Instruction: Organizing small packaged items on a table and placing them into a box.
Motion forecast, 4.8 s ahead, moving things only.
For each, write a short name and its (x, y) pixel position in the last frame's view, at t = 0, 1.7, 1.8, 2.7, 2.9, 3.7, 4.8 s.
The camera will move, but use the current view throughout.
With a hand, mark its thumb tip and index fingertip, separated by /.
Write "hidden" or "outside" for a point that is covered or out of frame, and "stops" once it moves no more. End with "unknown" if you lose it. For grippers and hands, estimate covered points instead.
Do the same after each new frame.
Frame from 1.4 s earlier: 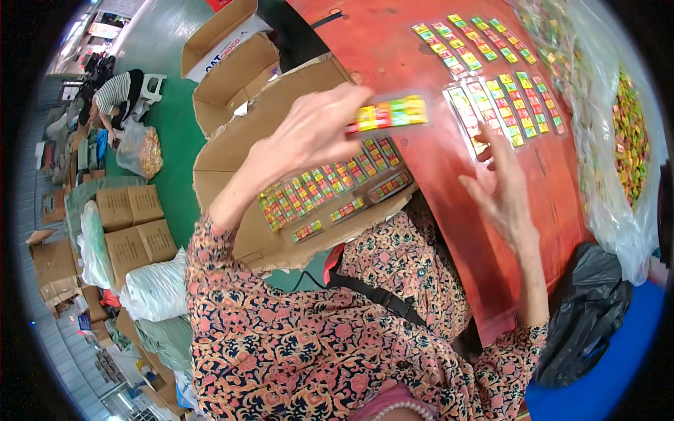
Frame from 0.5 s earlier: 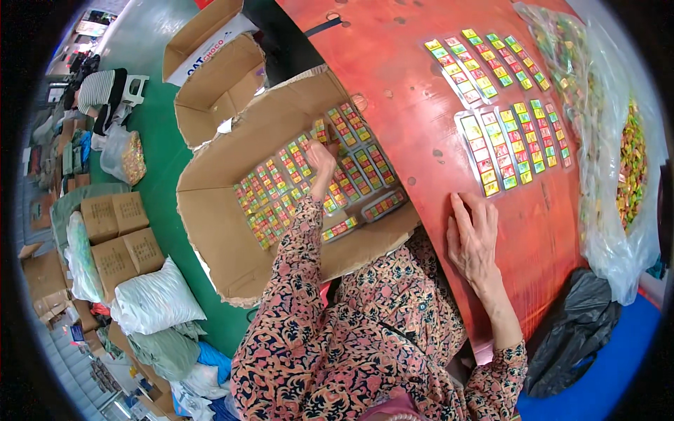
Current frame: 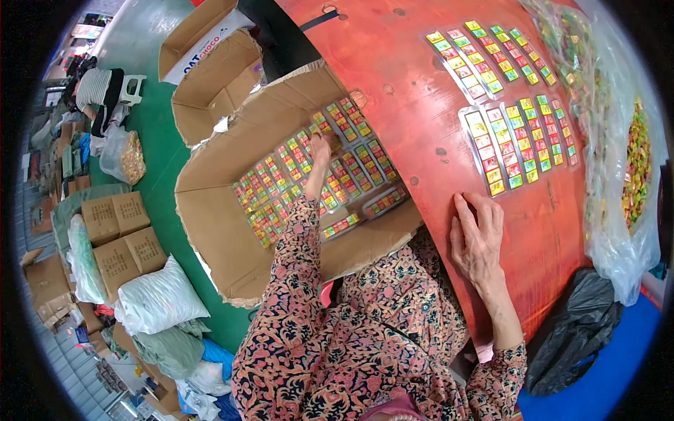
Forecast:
clear tray of colorful candies: (484, 152) (484, 152) (484, 152) (502, 149) (498, 155) (517, 145) (533, 141)
left hand: (324, 131)/(321, 135) (381, 91)/(381, 86) (440, 100)/(434, 90) (476, 100)/(474, 92) (475, 107)/(470, 97) (496, 98)/(491, 87) (515, 97)/(507, 92)
right hand: (461, 221)/(459, 196) (528, 193)/(527, 188) (517, 195)/(515, 193) (518, 192)/(516, 186) (516, 191)/(513, 184) (528, 182)/(530, 174) (543, 174)/(540, 169)

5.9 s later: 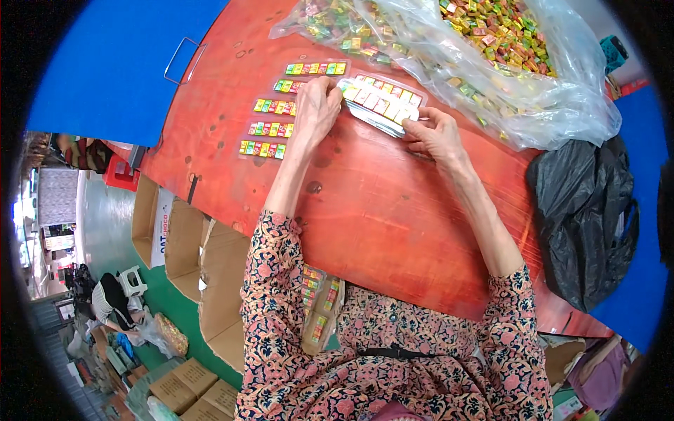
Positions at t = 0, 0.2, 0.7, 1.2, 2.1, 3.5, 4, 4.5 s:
clear tray of colorful candies: (377, 105) (381, 110) (393, 123) (391, 76) (395, 85) (289, 180) (256, 261) (261, 248)
left hand: (336, 88)/(335, 88) (337, 98)/(338, 101) (352, 111)/(349, 111) (351, 67)/(352, 65) (377, 92)/(398, 69) (289, 209)/(269, 194) (266, 271)/(256, 271) (273, 249)/(271, 255)
right hand: (402, 119)/(409, 112) (410, 124)/(414, 118) (425, 137)/(425, 132) (421, 90)/(425, 87) (423, 82)/(423, 90) (430, 110)/(426, 99) (429, 114)/(427, 101) (427, 118)/(428, 103)

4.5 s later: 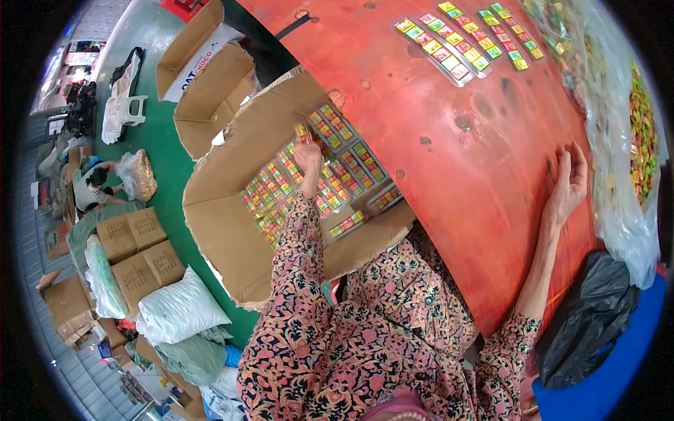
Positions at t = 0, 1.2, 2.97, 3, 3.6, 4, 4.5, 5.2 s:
clear tray of colorful candies: (517, 31) (517, 31) (506, 40) (506, 41) (507, 41) (492, 39) (492, 47) (465, 51)
left hand: (316, 142)/(310, 147) (296, 129)/(308, 134) (433, 20)/(432, 14) (433, 20)/(433, 15) (441, 11)/(437, 2) (452, 15)/(450, 8) (465, 15)/(461, 9) (437, 23)/(430, 19)
right hand: (571, 155)/(575, 144) (562, 155)/(570, 143) (524, 59)/(523, 62) (524, 58)/(524, 62) (512, 69)/(521, 75) (501, 58)/(509, 66) (510, 70)/(522, 66) (489, 75)/(493, 73)

